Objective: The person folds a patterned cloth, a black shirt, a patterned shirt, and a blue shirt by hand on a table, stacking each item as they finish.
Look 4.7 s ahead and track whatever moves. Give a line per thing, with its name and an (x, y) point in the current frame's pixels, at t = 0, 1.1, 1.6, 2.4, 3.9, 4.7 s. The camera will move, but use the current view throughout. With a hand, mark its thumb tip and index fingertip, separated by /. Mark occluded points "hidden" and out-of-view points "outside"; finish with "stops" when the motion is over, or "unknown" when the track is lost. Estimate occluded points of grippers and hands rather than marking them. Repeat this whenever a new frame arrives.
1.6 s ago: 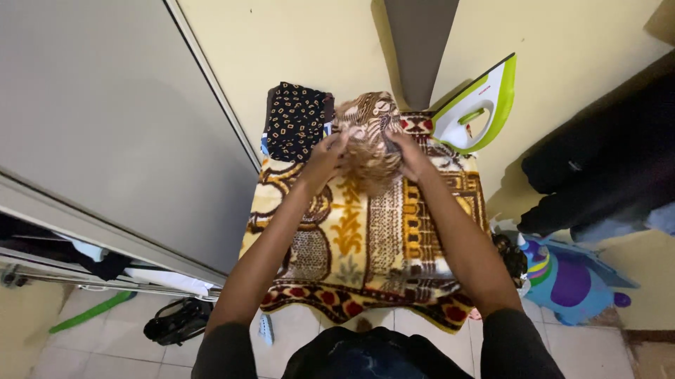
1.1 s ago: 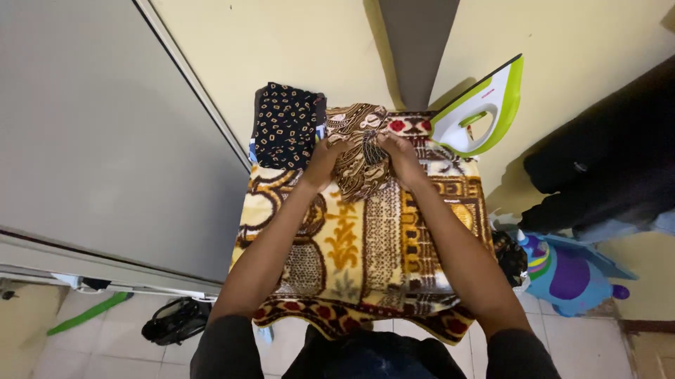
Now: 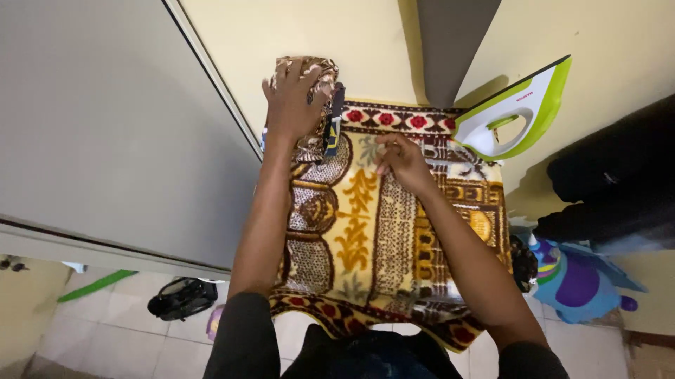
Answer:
black leaf-patterned garment: (523, 263) (523, 263) (523, 263) (523, 263) (502, 258) (602, 235)
left hand: (326, 92)/(317, 70) (394, 147)/(394, 129) (394, 161)/(395, 134) (419, 188)/(430, 164) (541, 216)/(530, 207) (558, 227)/(565, 216)
right hand: (385, 149)/(377, 141) (401, 150)/(401, 132) (404, 154)/(405, 135) (445, 201)/(445, 174) (472, 262)/(476, 258) (639, 239)/(643, 221)

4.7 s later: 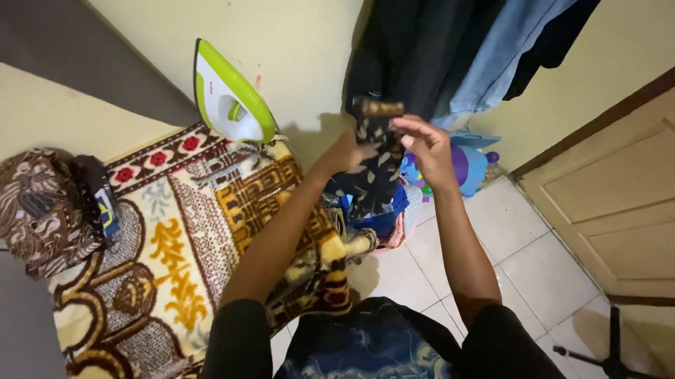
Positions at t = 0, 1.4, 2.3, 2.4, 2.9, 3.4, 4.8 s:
black leaf-patterned garment: (374, 158) (119, 296) (159, 297) (149, 308) (126, 346) outside (105, 343)
left hand: (377, 156)/(379, 142) (150, 186)/(166, 161) (172, 244)/(170, 253) (165, 236)/(171, 241) (104, 252)/(115, 269) (86, 246)/(71, 250) (139, 331)/(134, 306)
right hand: (405, 139)/(398, 123) (298, 228)/(293, 204) (252, 210)/(268, 201) (246, 208)/(248, 191) (261, 162)/(265, 159) (225, 182)/(210, 163) (300, 226)/(293, 224)

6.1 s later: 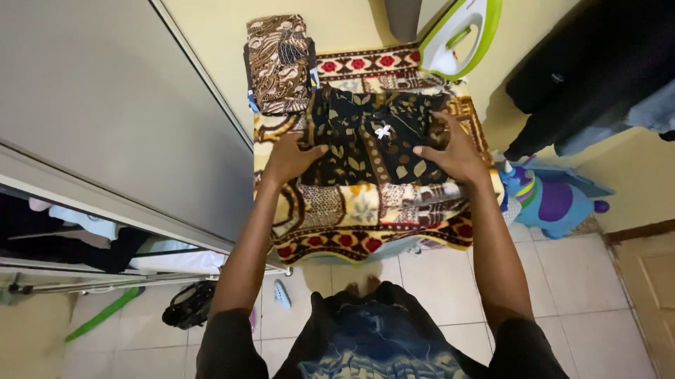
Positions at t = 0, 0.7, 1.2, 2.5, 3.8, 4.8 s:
black leaf-patterned garment: (374, 137) (409, 132) (411, 137) (409, 135) (405, 104) (406, 108)
left hand: (325, 149)/(307, 146) (420, 127)/(426, 116) (416, 139)/(420, 115) (354, 177)/(386, 147) (387, 88)/(374, 97) (399, 119)/(385, 89)
right hand: (418, 147)/(434, 116) (456, 107)/(425, 100) (430, 130)/(454, 97) (444, 195)/(416, 153) (430, 97)/(446, 72) (408, 136)/(421, 89)

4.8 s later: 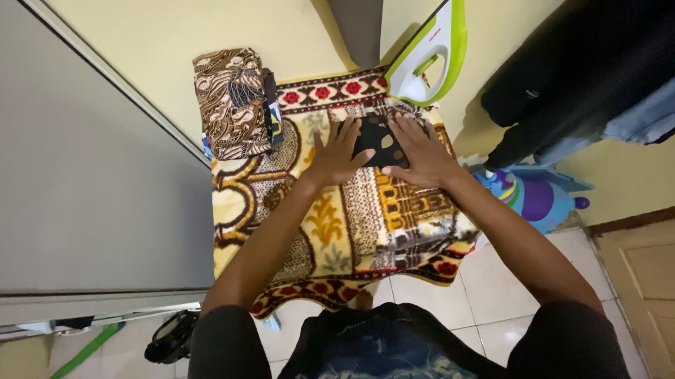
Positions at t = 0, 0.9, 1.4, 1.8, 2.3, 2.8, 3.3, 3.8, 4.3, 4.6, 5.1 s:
black leaf-patterned garment: (380, 141) (373, 118) (352, 131) (330, 119) (235, 68) (238, 81) (247, 90) (242, 85) (247, 92) stops
left hand: (373, 154)/(356, 120) (383, 143)/(384, 139) (338, 120)/(338, 112) (334, 114)/(320, 99) (225, 65)/(209, 63) (219, 68)/(187, 42) (262, 63)/(255, 57) (263, 49)/(250, 37) (358, 105)/(355, 101) (354, 120)/(355, 102) (354, 115)/(357, 99)
right hand: (384, 172)/(393, 120) (384, 151)/(396, 122) (364, 108)/(363, 100) (345, 96)/(341, 92) (352, 87)/(339, 88) (346, 96)/(335, 95) (345, 95)/(336, 99) (349, 95)/(339, 103) (357, 109)/(352, 112) (356, 112)/(352, 113) (363, 124)/(355, 116)

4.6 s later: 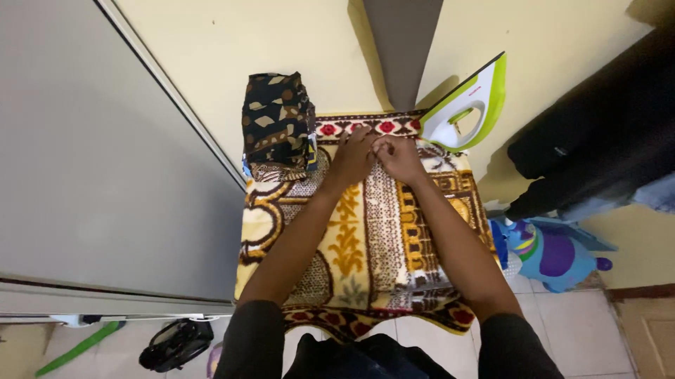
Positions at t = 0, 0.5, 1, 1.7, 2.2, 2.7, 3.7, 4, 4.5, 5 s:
light blue shirt: (489, 236) (489, 236) (489, 236) (475, 229) (482, 230) (465, 244) (463, 247) (462, 245) (466, 246) (465, 250)
left hand: (374, 152)/(377, 136) (376, 148)/(380, 134) (484, 185)/(482, 181) (520, 168)/(522, 165) (532, 158)/(532, 156) (523, 166)/(524, 162) (524, 174)/(525, 171) (519, 174)/(521, 170) (527, 176)/(527, 174) (525, 172)/(524, 173)
right hand: (378, 147)/(374, 146) (384, 159)/(376, 150) (463, 211)/(455, 201) (451, 244)/(452, 237) (447, 252)/(447, 245) (442, 255)/(444, 248) (440, 267)/(443, 264) (446, 255)/(449, 255) (440, 260)/(441, 257) (438, 262)/(437, 252)

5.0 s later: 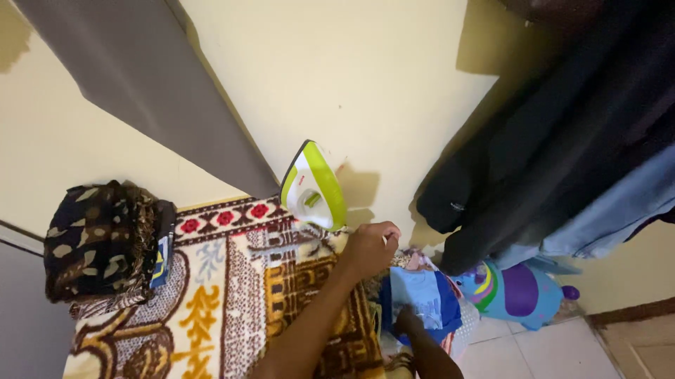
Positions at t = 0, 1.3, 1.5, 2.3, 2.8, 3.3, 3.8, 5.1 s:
light blue shirt: (416, 296) (421, 292) (420, 298) (420, 274) (454, 300) outside outside outside
left hand: (395, 233)/(397, 233) (396, 240)/(399, 239) (398, 238)/(401, 237) (413, 238)/(416, 220) (458, 263)/(442, 257) (337, 269)/(344, 267) outside outside
right hand: (391, 314)/(389, 302) (393, 293)/(395, 290) (405, 284)/(413, 290) (439, 268)/(451, 256) (479, 237)/(499, 213) (382, 321)/(404, 231) (319, 276)/(304, 258) (357, 266)/(375, 273)

